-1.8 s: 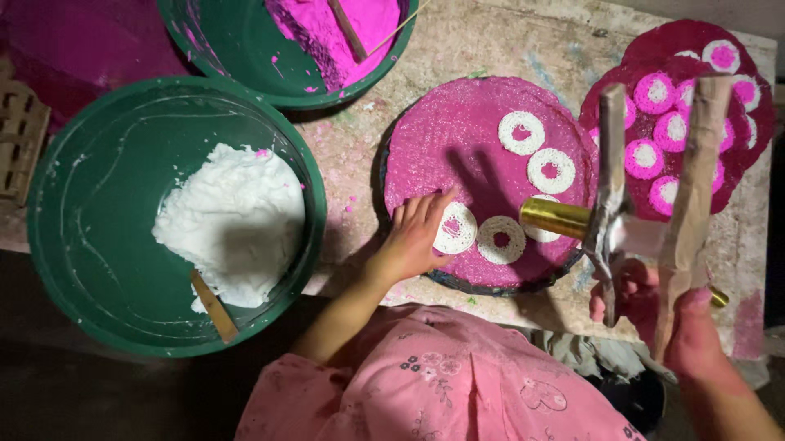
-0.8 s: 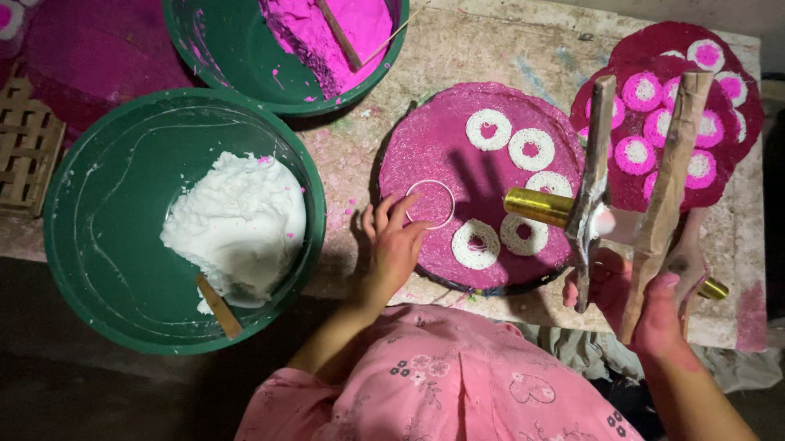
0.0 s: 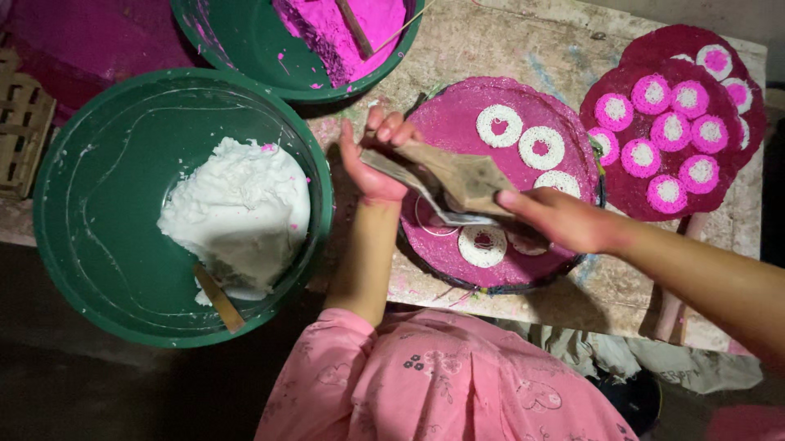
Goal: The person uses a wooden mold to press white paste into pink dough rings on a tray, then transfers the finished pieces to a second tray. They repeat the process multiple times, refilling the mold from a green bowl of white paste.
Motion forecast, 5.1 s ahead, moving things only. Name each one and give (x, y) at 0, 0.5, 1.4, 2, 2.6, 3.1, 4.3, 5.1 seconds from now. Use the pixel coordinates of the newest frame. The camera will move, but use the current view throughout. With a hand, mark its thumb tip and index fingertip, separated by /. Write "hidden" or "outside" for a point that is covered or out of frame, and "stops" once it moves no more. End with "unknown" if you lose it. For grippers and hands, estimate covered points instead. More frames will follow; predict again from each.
wooden dough press with brass nozzle: (464, 186) (472, 179) (590, 166) (714, 224) (575, 207) (515, 180) (630, 175) (505, 256)
thin white guide ring: (438, 213) (438, 213) (442, 211) (504, 180) (518, 197) hidden (511, 195) (450, 140)
left hand: (341, 120)/(370, 130) (372, 120)/(390, 127) (443, 222)/(433, 154) (492, 212)/(503, 137) (491, 118)/(539, 120) (409, 103)/(445, 122) (512, 208)/(511, 140) (506, 313)/(535, 236)
right hand: (503, 195)/(518, 239) (509, 195)/(525, 217) (642, 194)/(598, 225) (769, 281)/(668, 255) (629, 238)/(591, 269) (553, 190)/(556, 219) (683, 204)/(661, 243) (560, 318)/(574, 283)

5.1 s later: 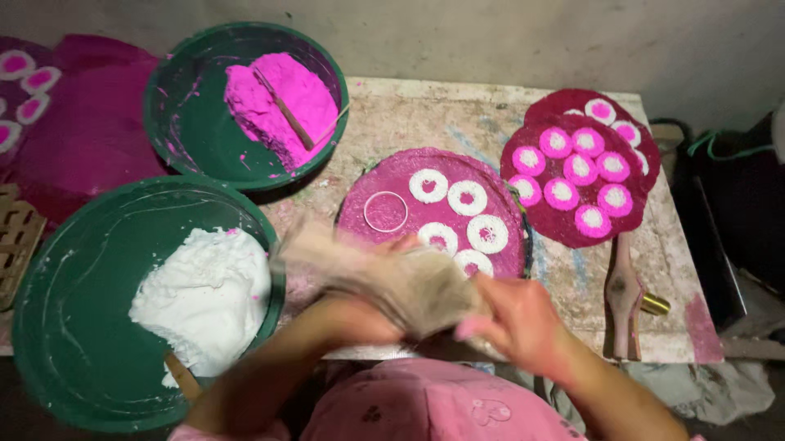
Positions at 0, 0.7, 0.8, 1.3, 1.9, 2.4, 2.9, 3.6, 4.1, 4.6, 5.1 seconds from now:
wooden dough press with brass nozzle: (417, 292) outside outside (104, 323) (60, 329) (68, 328) (160, 306) (144, 313) (139, 295) (111, 318) (82, 300)
wooden spatula for white paste: (183, 377) (183, 377) (183, 377) (183, 377) (187, 325) (244, 309) (155, 306) (118, 338) (23, 336) (86, 323) outside
left hand: (429, 343)/(438, 269) outside outside (128, 353)/(151, 335) (88, 332)/(52, 326) (99, 322)/(31, 317) (193, 306)/(142, 273) (181, 315)/(119, 278) (160, 301)/(148, 281) (147, 315)/(105, 284) (100, 296)/(48, 290)
right hand: (468, 337)/(482, 306) outside/(303, 408) (263, 426)/(288, 392) (116, 256)/(66, 225) (214, 318)/(197, 320) (265, 289)/(258, 291) (201, 302)/(184, 291) (171, 323)/(183, 317) (101, 291)/(64, 289) (160, 287)/(166, 280) (82, 300)/(29, 281)

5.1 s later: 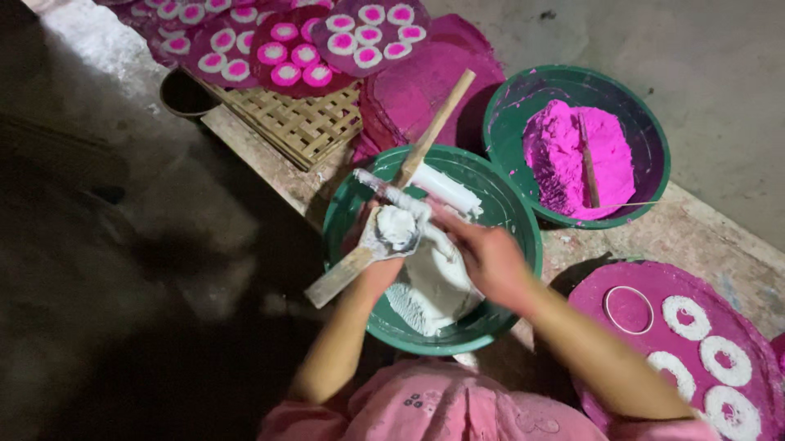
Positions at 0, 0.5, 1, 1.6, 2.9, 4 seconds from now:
wooden dough press with brass nozzle: (396, 220) (397, 203) (428, 221) (605, 432) outside (701, 386)
thin white guide ring: (628, 310) (628, 310) (628, 310) (628, 310) (607, 365) (640, 371)
round tray with pink mesh mat: (675, 358) (675, 358) (675, 358) (675, 358) (649, 383) (661, 384)
wooden spatula for white paste: (405, 202) (429, 228) (428, 317) stops
left hand: (406, 226)/(386, 199) (406, 220)/(363, 168) (429, 261)/(438, 251) outside/(581, 399) (594, 391)/(607, 328) (624, 278)/(639, 281)
right hand: (447, 237)/(432, 203) (451, 251)/(441, 222) (494, 261)/(509, 207) outside outside (756, 426)/outside

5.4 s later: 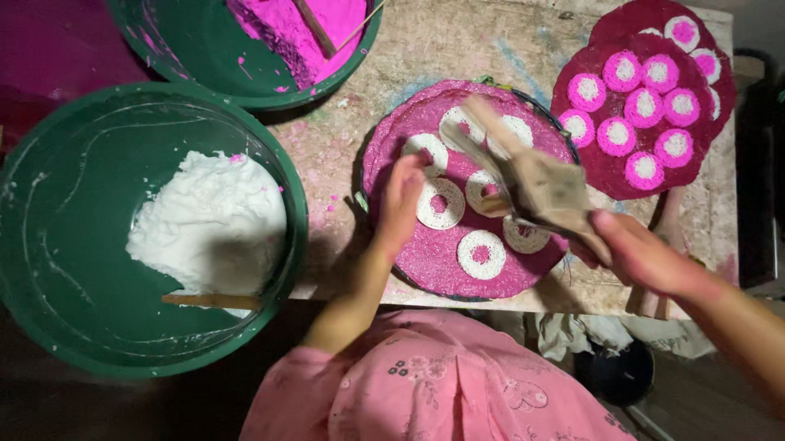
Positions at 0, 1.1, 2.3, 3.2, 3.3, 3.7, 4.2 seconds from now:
wooden dough press with brass nozzle: (540, 190) (555, 209) (444, 225) (612, 212) (618, 216) (617, 130) outside
thin white guide ring: (439, 203) (433, 255) (432, 257) (436, 254) (435, 255) (392, 207) (393, 185)
left hand: (427, 169)/(424, 148) (443, 285)/(412, 226) (325, 187)/(351, 201) (450, 274)/(418, 227) (449, 273)/(418, 226) (410, 230)/(362, 185) (409, 209)/(369, 150)
right hand: (594, 212)/(559, 237) (623, 247)/(554, 251) (473, 237)/(485, 228) (659, 258)/(599, 256) (664, 263)/(598, 261) (645, 169)/(596, 170) (592, 14)/(574, 53)

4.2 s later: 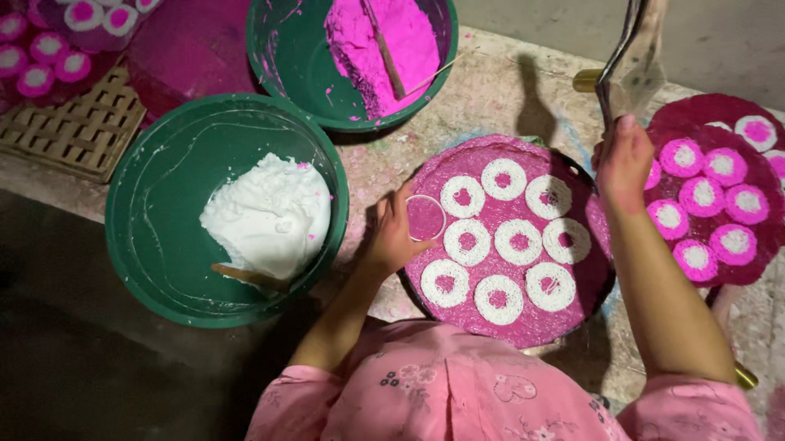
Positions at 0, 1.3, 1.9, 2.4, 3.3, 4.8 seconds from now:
wooden dough press with brass nozzle: (628, 76) (238, 241) (169, 195) (159, 209) (170, 204) (129, 184)
wooden spatula for white paste: (249, 277) (249, 277) (249, 277) (249, 277) (284, 255) (186, 166)
left hand: (435, 244)/(409, 183) (217, 273)/(229, 228) (213, 216)/(200, 194) (177, 213)/(158, 202) (189, 215)/(151, 197) (160, 191)/(102, 164)
right hand: (632, 100)/(613, 132) (351, 236)/(340, 206) (213, 193)/(185, 154) (275, 221)/(249, 211) (326, 251)/(302, 253) (246, 192)/(234, 172)

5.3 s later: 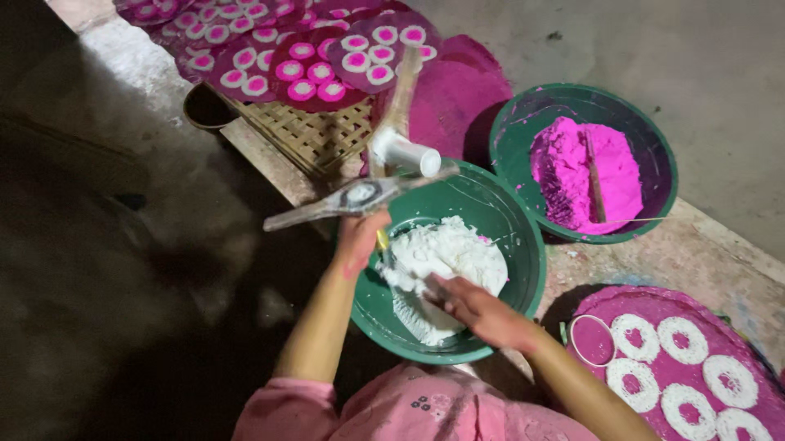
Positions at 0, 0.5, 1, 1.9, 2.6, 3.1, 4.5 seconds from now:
wooden dough press with brass nozzle: (374, 186) (549, 326) (593, 342) outside outside outside (620, 400)
thin white guide ring: (592, 341) (592, 341) (592, 341) (592, 341) (587, 414) (603, 425) (603, 425)
round tray with pink mesh mat: (672, 374) (672, 374) (672, 374) (671, 415) (666, 415) (697, 421) (697, 421)
wooden spatula for white paste: (417, 284) hidden hidden (421, 330) stops
left hand: (387, 214)/(388, 198) (527, 349)/(517, 317) (583, 370)/(597, 330) (551, 404)/(538, 355) (552, 418)/(556, 389) (598, 346)/(637, 336) (550, 319)/(571, 319)
right hand: (451, 299)/(439, 265) (649, 355)/(658, 277) (672, 416)/(749, 339) outside outside outside outside

